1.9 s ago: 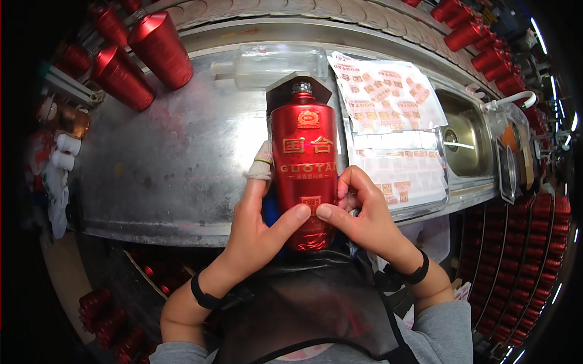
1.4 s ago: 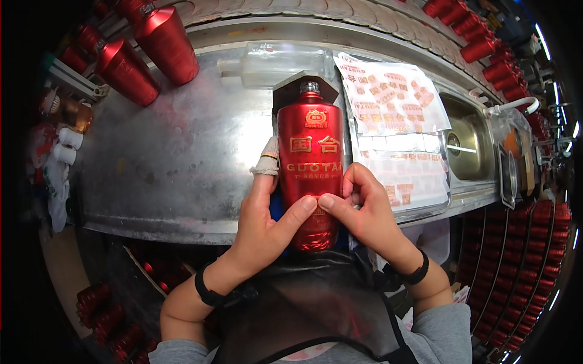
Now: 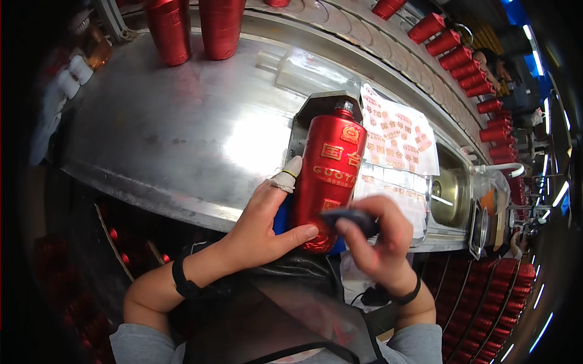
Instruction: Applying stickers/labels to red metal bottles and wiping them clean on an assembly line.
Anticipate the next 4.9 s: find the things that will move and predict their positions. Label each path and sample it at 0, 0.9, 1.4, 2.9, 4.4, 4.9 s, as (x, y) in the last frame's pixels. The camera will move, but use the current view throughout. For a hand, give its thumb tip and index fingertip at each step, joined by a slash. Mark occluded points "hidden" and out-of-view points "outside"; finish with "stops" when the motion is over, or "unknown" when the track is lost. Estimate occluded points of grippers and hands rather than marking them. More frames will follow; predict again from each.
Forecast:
small blue-grey squeegee pad: (350, 220) (307, 254) (315, 258) (368, 239) (323, 242) (354, 231)
left hand: (313, 230)/(297, 162) (304, 218)/(303, 167) (297, 214)/(294, 166) (305, 249)/(305, 230) (283, 246)/(291, 210) (305, 249)/(307, 215)
right hand: (345, 221)/(357, 204) (313, 279)/(301, 266) (326, 264)/(320, 257) (360, 236)/(374, 230) (328, 266)/(322, 257) (354, 222)/(364, 216)

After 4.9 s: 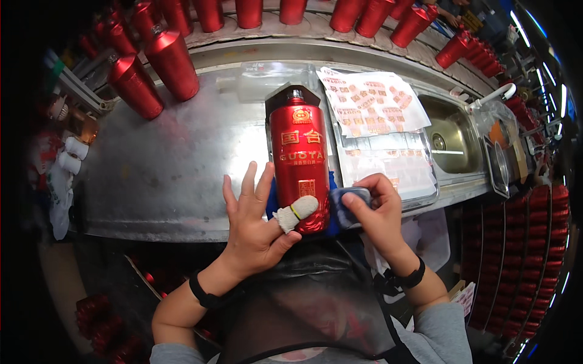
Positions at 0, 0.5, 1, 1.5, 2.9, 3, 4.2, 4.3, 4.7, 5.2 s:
red bottle with gold lettering and square seal: (300, 162) (302, 161) (355, 176) outside hidden hidden hidden hidden hidden hidden
red metal bottle: (136, 86) (136, 86) (136, 86) (136, 86) (136, 86) (136, 86) (192, 154) (243, 182) (320, 232) (319, 192)
small blue-grey squeegee pad: (350, 206) (371, 215) hidden hidden hidden hidden hidden hidden hidden hidden
blue cloth: (275, 202) (275, 202) (275, 202) (275, 202) (275, 202) (275, 202) (351, 219) (345, 219) (292, 219) (292, 219)
left hand: (301, 233)/(298, 203) (271, 155)/(273, 130) (342, 106)/(348, 119) outside outside outside (94, 123)/(112, 102) (111, 118)/(151, 93) (203, 97)/(289, 109) (342, 157)/(306, 134)
right hand: (346, 197)/(355, 189) (367, 198)/(367, 187) (371, 232)/(374, 180) (308, 274)/(255, 242) (342, 294)/(329, 282) (357, 295)/(344, 281) (427, 241)/(425, 211) (405, 259)/(408, 207) (361, 313)/(386, 215) (338, 265)/(359, 197)

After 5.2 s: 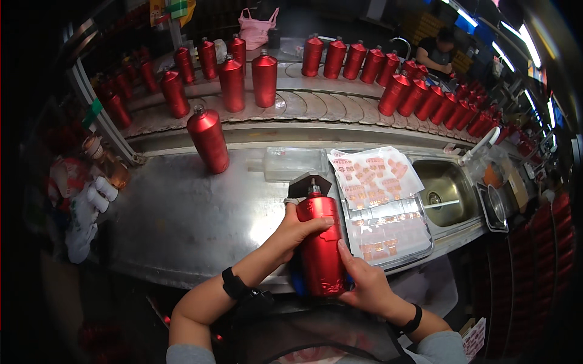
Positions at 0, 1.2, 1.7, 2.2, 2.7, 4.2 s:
red metal bottle: (208, 140) (215, 151) (200, 198) (199, 198) (201, 196) (196, 200)
red metal bottle: hidden (324, 84) (319, 89) (279, 101) (189, 155) (157, 169)
small blue-grey squeegee pad: hidden (302, 88) (325, 95) (293, 106) (204, 154) hidden
left hand: (331, 218)/(310, 205) (220, 146)/(200, 127) (208, 199)/(185, 173) (204, 199)/(182, 171) (202, 199)/(179, 170) (141, 148)/(140, 143)
right hand: (335, 290)/(342, 240) (285, 74)/(309, 60) (310, 78)/(332, 71) (261, 95)/(279, 75) (179, 160)/(182, 130) (213, 103)/(229, 82)

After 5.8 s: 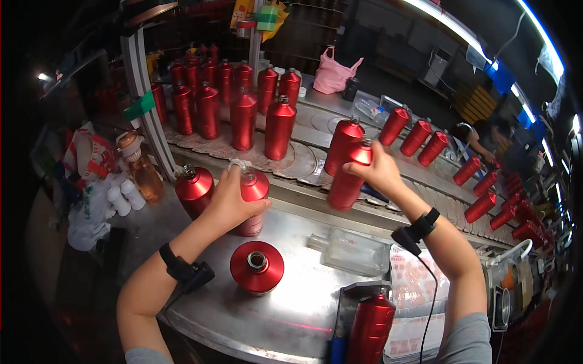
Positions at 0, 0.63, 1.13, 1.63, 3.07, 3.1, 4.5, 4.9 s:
red metal bottle: (371, 329) (371, 329) (371, 329) (371, 329) (358, 337) (357, 337) (367, 332) (367, 333)
red metal bottle: (351, 176) (286, 208) (300, 211) stops
small blue-grey squeegee pad: hidden hidden hidden (475, 306) (464, 297) (462, 300) hidden hidden
gold lettering decal: hidden hidden hidden hidden (460, 280) (458, 284) (393, 320) (393, 320)
left hand: (264, 202)/(244, 167) (259, 207)/(243, 160) (239, 254)/(227, 216) (328, 345)/(332, 320) (388, 345)/(364, 306) (389, 345)/(364, 306) (390, 328)/(376, 299) (388, 328)/(373, 299)
right hand: (347, 168)/(370, 152) (282, 217)/(300, 175) (340, 227)/(349, 181) (470, 279)/(468, 273) (462, 283)/(463, 284) (462, 288)/(463, 289) (404, 328)/(406, 311) (406, 327)/(409, 308)

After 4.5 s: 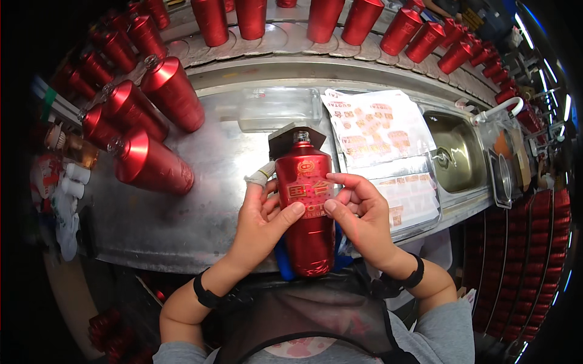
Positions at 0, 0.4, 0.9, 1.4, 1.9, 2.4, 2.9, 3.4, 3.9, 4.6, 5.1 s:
left hand: (300, 205)/(278, 163) (297, 205)/(276, 164) (307, 209)/(277, 163) (306, 212)/(277, 165) (304, 211)/(279, 168) (304, 214)/(277, 168) (301, 211)/(277, 167) (302, 210)/(279, 168) (295, 201)/(273, 161) (301, 172)/(283, 146) (295, 171)/(284, 145)
right hand: (328, 203)/(329, 176) (331, 201)/(335, 170) (318, 185)/(326, 157) (320, 186)/(327, 157) (316, 190)/(324, 156) (315, 193)/(324, 157) (314, 170)/(320, 149) (308, 169)/(317, 155) (323, 162)/(319, 153) (305, 177)/(316, 155) (317, 161)/(316, 155)

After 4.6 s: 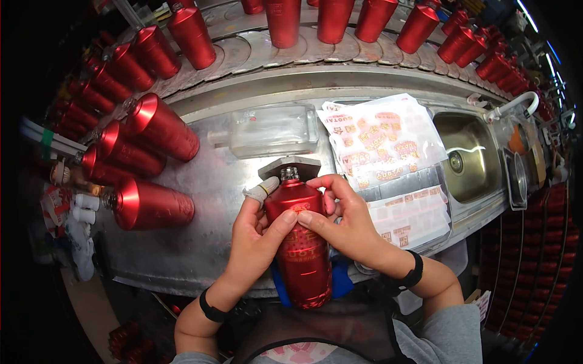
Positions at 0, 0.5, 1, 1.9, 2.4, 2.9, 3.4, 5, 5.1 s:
left hand: (293, 212)/(275, 179) (287, 211)/(276, 178) (290, 208)/(280, 178) (286, 245)/(270, 203) (296, 251)/(273, 203) (290, 252)/(272, 207) (275, 240)/(273, 208) (298, 250)/(280, 205) (298, 250)/(280, 204)
right hand: (298, 216)/(311, 187) (310, 199)/(311, 188) (305, 200)/(311, 189) (317, 238)/(322, 191) (316, 224)/(317, 188) (319, 243)/(320, 202) stops

